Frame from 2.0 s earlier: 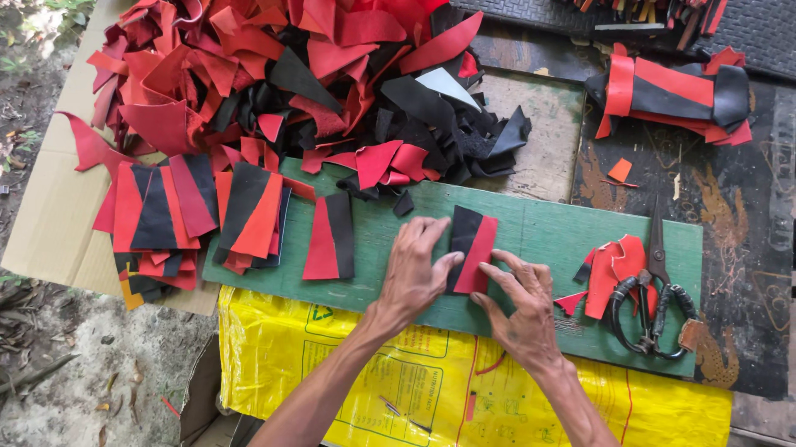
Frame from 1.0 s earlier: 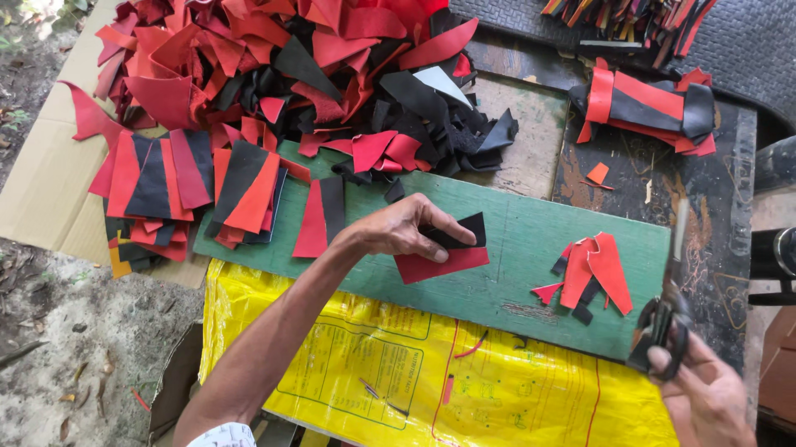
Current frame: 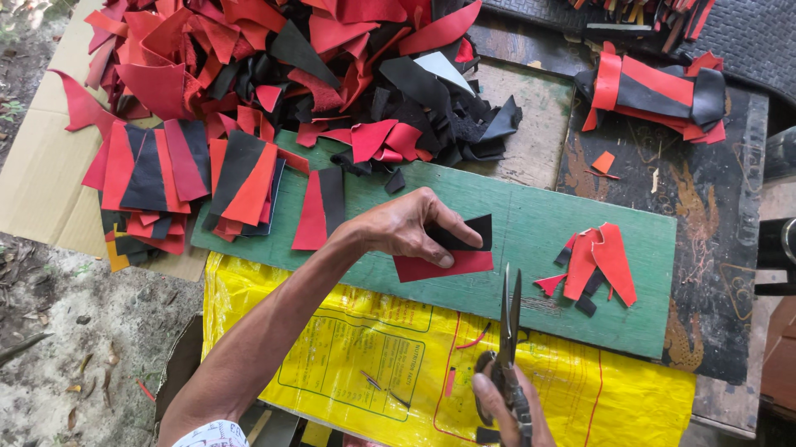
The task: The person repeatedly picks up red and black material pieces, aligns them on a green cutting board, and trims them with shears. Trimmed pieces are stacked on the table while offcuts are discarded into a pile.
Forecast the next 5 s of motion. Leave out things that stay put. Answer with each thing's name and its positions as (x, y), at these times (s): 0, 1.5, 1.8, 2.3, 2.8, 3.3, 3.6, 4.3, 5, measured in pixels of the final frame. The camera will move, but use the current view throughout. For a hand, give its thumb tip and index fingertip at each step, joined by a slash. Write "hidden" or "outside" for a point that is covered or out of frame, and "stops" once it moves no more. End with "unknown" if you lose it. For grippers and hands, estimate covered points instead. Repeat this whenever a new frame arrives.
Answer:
black-handled metal shears: (506, 360) (495, 342) (494, 343) (493, 344) (501, 338) (503, 341) (502, 342) (497, 344) (610, 268)
red and black leather panel: (450, 251) (459, 260) (459, 260) (462, 262) (466, 277) (469, 279) (470, 280) (462, 290) (453, 212)
left hand: (448, 269)/(480, 242) (456, 277)/(491, 252) (456, 278)/(491, 252) (459, 276)/(490, 244) (463, 292)/(495, 258) (467, 295)/(499, 261) (468, 298)/(500, 265) (457, 302)/(483, 279) (446, 218)/(452, 180)
right hand: (479, 380)/(486, 394) (480, 354)/(481, 359) (478, 356)/(478, 361) (475, 350)/(477, 367) (480, 340)/(479, 347) (486, 341)/(485, 358) (483, 342)/(483, 364) (479, 345)/(479, 368) (598, 300)/(640, 278)

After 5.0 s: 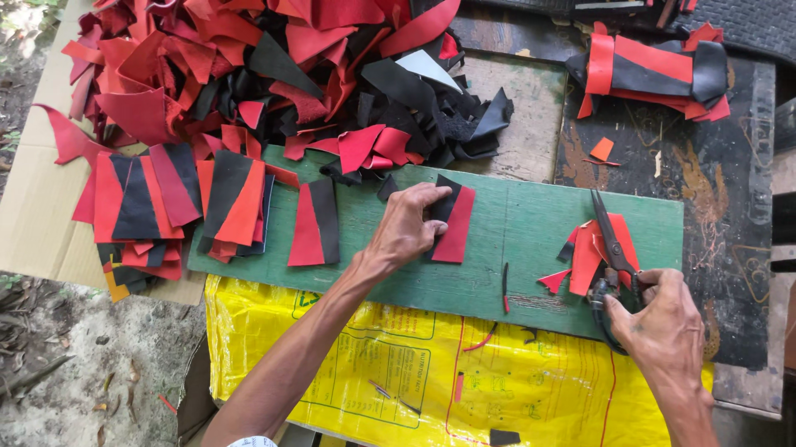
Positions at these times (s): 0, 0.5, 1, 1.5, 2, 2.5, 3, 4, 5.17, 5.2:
red triangular leather scrap: (358, 145) (358, 145) (358, 145) (358, 145) (358, 145) (358, 145) (358, 145) (358, 145) (329, 150) (330, 146)
pale grey leather scrap: (427, 68) (427, 68) (427, 68) (427, 68) (427, 68) (427, 68) (431, 69) (392, 36) stops
left hand: (443, 227)/(447, 188) (435, 237)/(443, 205) (438, 249)/(442, 212) (436, 247)/(442, 211) (398, 176)/(401, 165) (366, 141)/(370, 122) (407, 102)/(421, 76) (260, 83)/(247, 64) (323, 133)/(293, 133) (328, 148)/(295, 144)
right hand: (607, 301)/(650, 276) (499, 273)/(498, 244) (477, 264)/(475, 225) (471, 261)/(474, 224) (467, 260)/(465, 216) (462, 257)/(462, 213) stops

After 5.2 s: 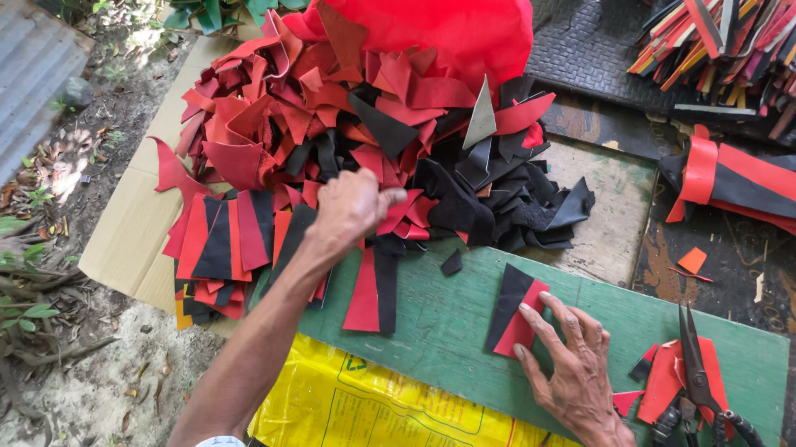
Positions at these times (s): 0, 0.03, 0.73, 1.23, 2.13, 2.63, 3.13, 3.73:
red triangular leather scrap: (400, 211) (402, 206) (417, 177) (395, 165) (396, 175) stops
long pointed red leather scrap: (412, 230) (412, 230) (412, 230) (412, 230) (453, 136) (408, 164) (374, 161) (369, 145)
left hand: (398, 196)/(369, 191) (400, 210)/(368, 201) (411, 182)/(406, 178) (377, 153)/(384, 142) (396, 180)/(392, 175) (443, 198)/(436, 194) (414, 203)/(416, 166) (415, 193)/(421, 167)
right hand: (518, 350)/(525, 307) (518, 350)/(524, 307) (517, 348)/(523, 305) (458, 267)/(449, 249) (487, 198)/(486, 165) (455, 215)/(448, 203) (440, 101)/(431, 69) (369, 64)/(360, 39)

